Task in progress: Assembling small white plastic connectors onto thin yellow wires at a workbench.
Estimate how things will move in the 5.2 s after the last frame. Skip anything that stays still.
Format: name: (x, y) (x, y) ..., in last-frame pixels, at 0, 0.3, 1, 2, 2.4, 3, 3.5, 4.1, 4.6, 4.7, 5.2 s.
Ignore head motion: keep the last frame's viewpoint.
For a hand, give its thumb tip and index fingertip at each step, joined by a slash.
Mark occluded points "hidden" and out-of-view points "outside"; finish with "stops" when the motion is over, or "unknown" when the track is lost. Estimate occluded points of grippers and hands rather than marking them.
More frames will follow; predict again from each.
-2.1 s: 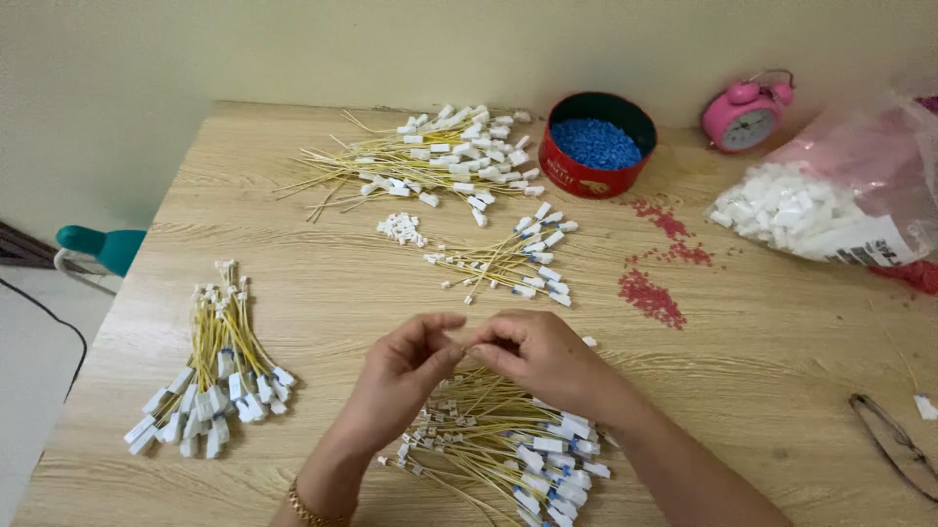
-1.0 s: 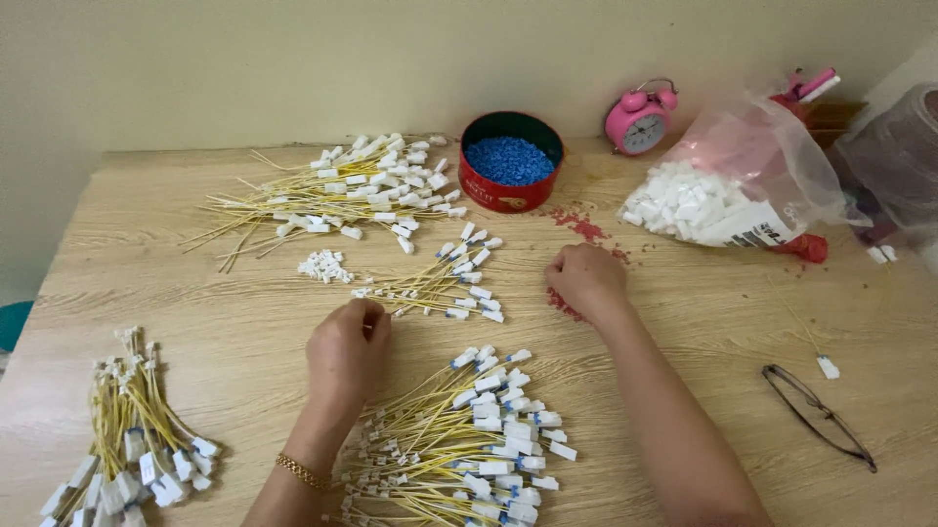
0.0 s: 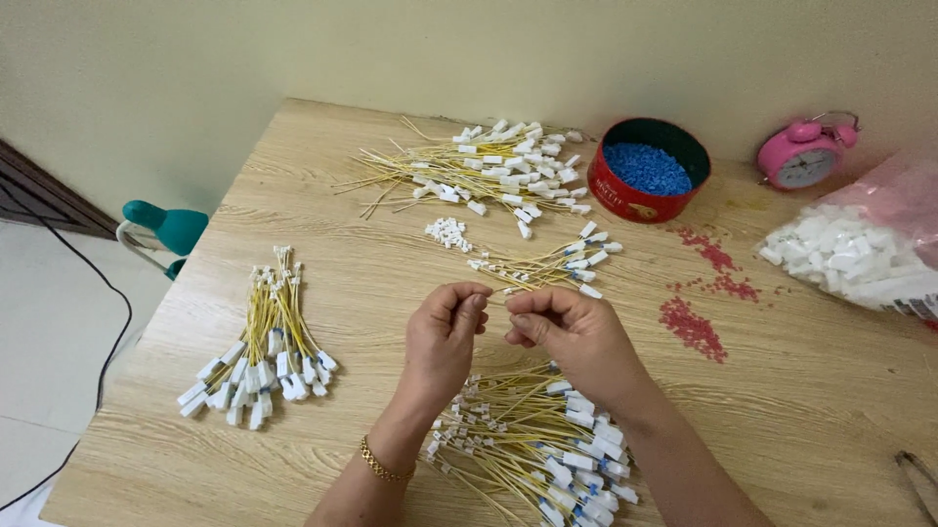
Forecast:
yellow wire with white connectors: (533, 290) (533, 305) (561, 333) (548, 363) (553, 362) hidden hidden hidden hidden hidden hidden
yellow wire with white connectors: hidden hidden hidden hidden hidden (556, 256) (551, 249) (548, 291) (548, 313) (549, 319) (557, 316)
left hand: (480, 298)/(487, 293) (485, 304)/(485, 290) (499, 315)/(495, 293) (468, 359)/(467, 352) (498, 297)/(497, 281) (535, 274)/(526, 269) (531, 262)/(528, 253) (503, 302)/(503, 278) (503, 312)/(503, 282) (504, 315)/(505, 284) (506, 308)/(508, 278)
right hand: (522, 317)/(513, 308) (513, 319)/(509, 307) (513, 323)/(510, 318) (680, 279)/(682, 270) (670, 280)/(676, 281) (647, 268)/(646, 261) (587, 280)/(580, 266) (519, 311)/(519, 299) (517, 321)/(513, 314) (517, 323)/(513, 317) (523, 321)/(523, 316)

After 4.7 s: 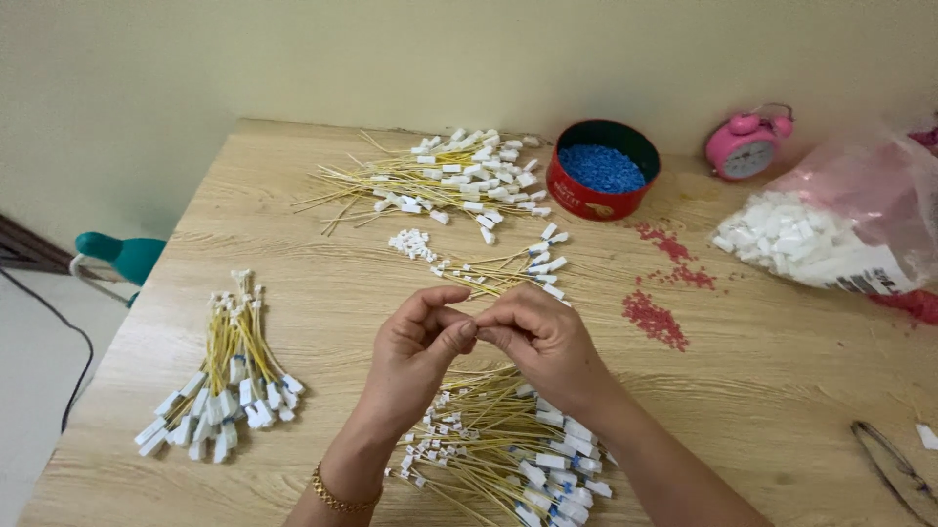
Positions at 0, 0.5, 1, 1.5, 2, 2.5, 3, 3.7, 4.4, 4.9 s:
yellow wire with white connectors: (516, 325) (522, 322) (523, 328) (522, 330) (525, 333) (527, 343) (502, 367) (527, 369) hidden hidden
yellow wire with white connectors: hidden hidden hidden hidden hidden hidden hidden (502, 280) (512, 288) (510, 304)
left hand: (468, 326)/(467, 295) (469, 318)/(470, 288) (473, 328)/(475, 299) (472, 328)/(472, 297) (479, 335)/(481, 305) (479, 344)/(477, 310) (440, 357)/(438, 355) (459, 272)/(452, 271) (462, 288)/(464, 275) (456, 305)/(463, 294)
right hand: (481, 333)/(477, 327) (486, 330)/(485, 326) (488, 334)/(488, 328) (489, 337)/(493, 330) (491, 340)/(492, 331) (500, 343)/(492, 341) (489, 374)/(492, 363) (690, 299)/(690, 289) (645, 291)/(654, 295) (564, 297)/(558, 286)

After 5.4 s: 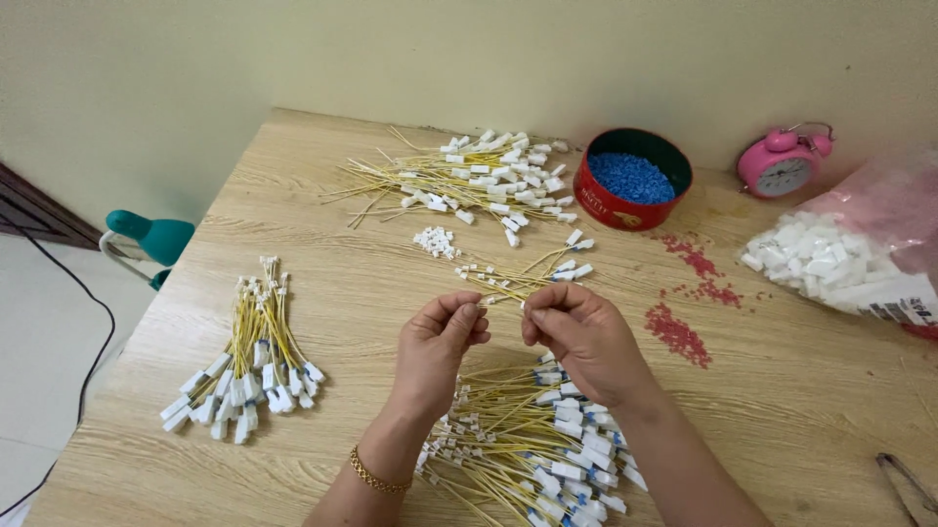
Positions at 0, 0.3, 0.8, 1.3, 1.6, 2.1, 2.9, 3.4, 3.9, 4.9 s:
yellow wire with white connectors: (531, 309) (532, 312) (540, 321) (544, 336) (546, 340) (549, 344) (538, 371) hidden hidden hidden
yellow wire with white connectors: hidden hidden hidden hidden hidden hidden hidden (524, 285) (535, 302) (530, 315)
left hand: (470, 308)/(479, 300) (477, 309)/(476, 291) (485, 315)/(481, 294) (491, 322)/(488, 298) (494, 327)/(491, 301) (492, 327)/(490, 299) (450, 356)/(451, 331) (492, 266)/(494, 258) (496, 283)/(495, 275) (469, 317)/(469, 312)
right hand: (542, 313)/(534, 307) (536, 310)/(523, 304) (514, 324)/(507, 312) (508, 328)/(504, 318) (509, 330)/(509, 329) (511, 334)/(506, 327) (506, 370)/(503, 346) (599, 351)/(596, 340) (685, 311)/(687, 309) (643, 288)/(654, 287)

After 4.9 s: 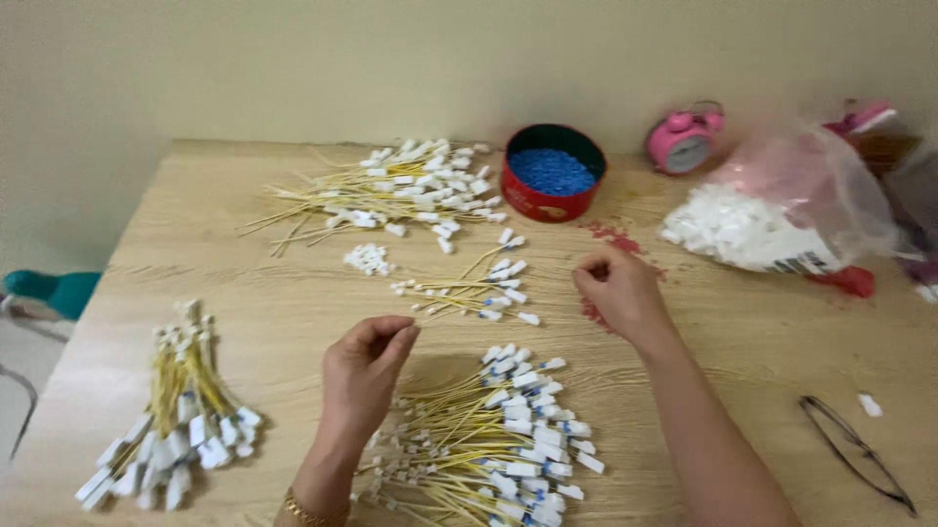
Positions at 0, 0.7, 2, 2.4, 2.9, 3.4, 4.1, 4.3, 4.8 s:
yellow wire with white connectors: (473, 318) (470, 320) (485, 344) (488, 360) (481, 380) (479, 375) hidden hidden hidden
yellow wire with white connectors: hidden hidden hidden hidden hidden (461, 298) (456, 295) (452, 294) (457, 317)
left hand: (409, 331)/(409, 325) (403, 328)/(410, 310) (418, 340)/(414, 311) (410, 370)/(412, 342) (388, 402)/(389, 390) (394, 309)/(395, 293) (396, 294)/(390, 288) (393, 295)/(387, 294) (387, 313)/(391, 309)
right hand: (575, 276)/(585, 274) (442, 336)/(433, 327) (437, 348)/(432, 342) (430, 369)/(423, 364) (540, 307)/(539, 302) (517, 303)/(520, 301) (526, 296)/(518, 285) (517, 315)/(506, 304) (465, 339)/(460, 326)

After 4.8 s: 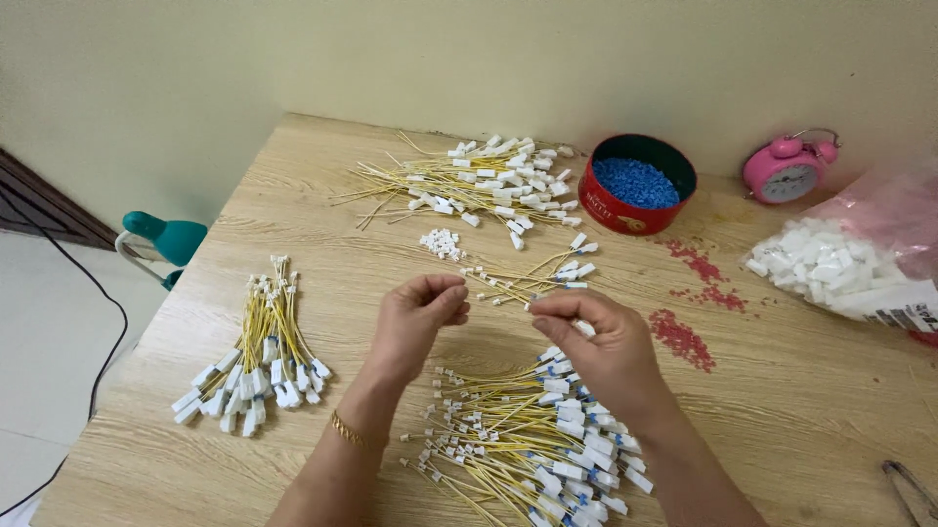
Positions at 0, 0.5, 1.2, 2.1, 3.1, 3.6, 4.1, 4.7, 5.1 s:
yellow wire with white connectors: (525, 307) (546, 333) (549, 351) (532, 373) (528, 371) hidden hidden hidden hidden
left hand: (461, 291)/(465, 289) (487, 321)/(487, 304) (487, 330)/(487, 303) (446, 376)/(450, 361) (474, 276)/(483, 262) (487, 269)/(483, 261) (483, 274)/(481, 270) (489, 279)/(487, 278) (495, 288)/(496, 285)
right hand: (538, 326)/(534, 313) (506, 326)/(501, 316) (504, 342)/(501, 333) (663, 309)/(662, 308) (673, 305)/(679, 296) (692, 301)/(679, 295) (697, 294)/(699, 285) (658, 295)/(654, 288) (570, 305)/(566, 293)

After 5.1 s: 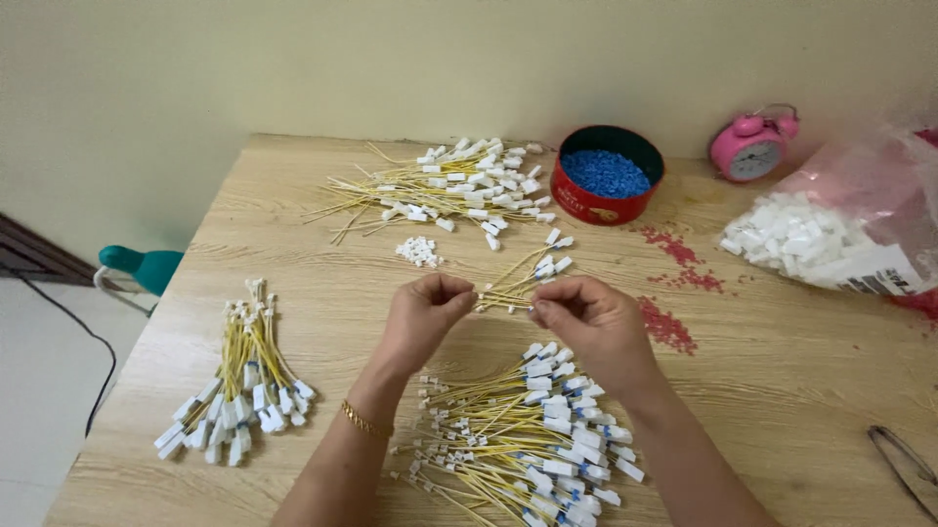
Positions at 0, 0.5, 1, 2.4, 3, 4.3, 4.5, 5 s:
yellow wire with white connectors: (520, 303) (522, 326) (528, 347) (520, 372) (520, 379) hidden hidden hidden
left hand: (471, 298)/(471, 294) (464, 327)/(463, 320) (472, 336)/(468, 322) (442, 371)/(444, 357) (496, 288)/(482, 287) (452, 313)/(457, 304) (455, 319)/(460, 308) (459, 323)/(465, 312)
right hand: (543, 308)/(539, 297) (485, 326)/(486, 316) (486, 343)/(481, 331) (492, 362)/(495, 358) (646, 320)/(639, 312) (647, 294)/(657, 293) (584, 307)/(584, 302) (496, 330)/(487, 322)

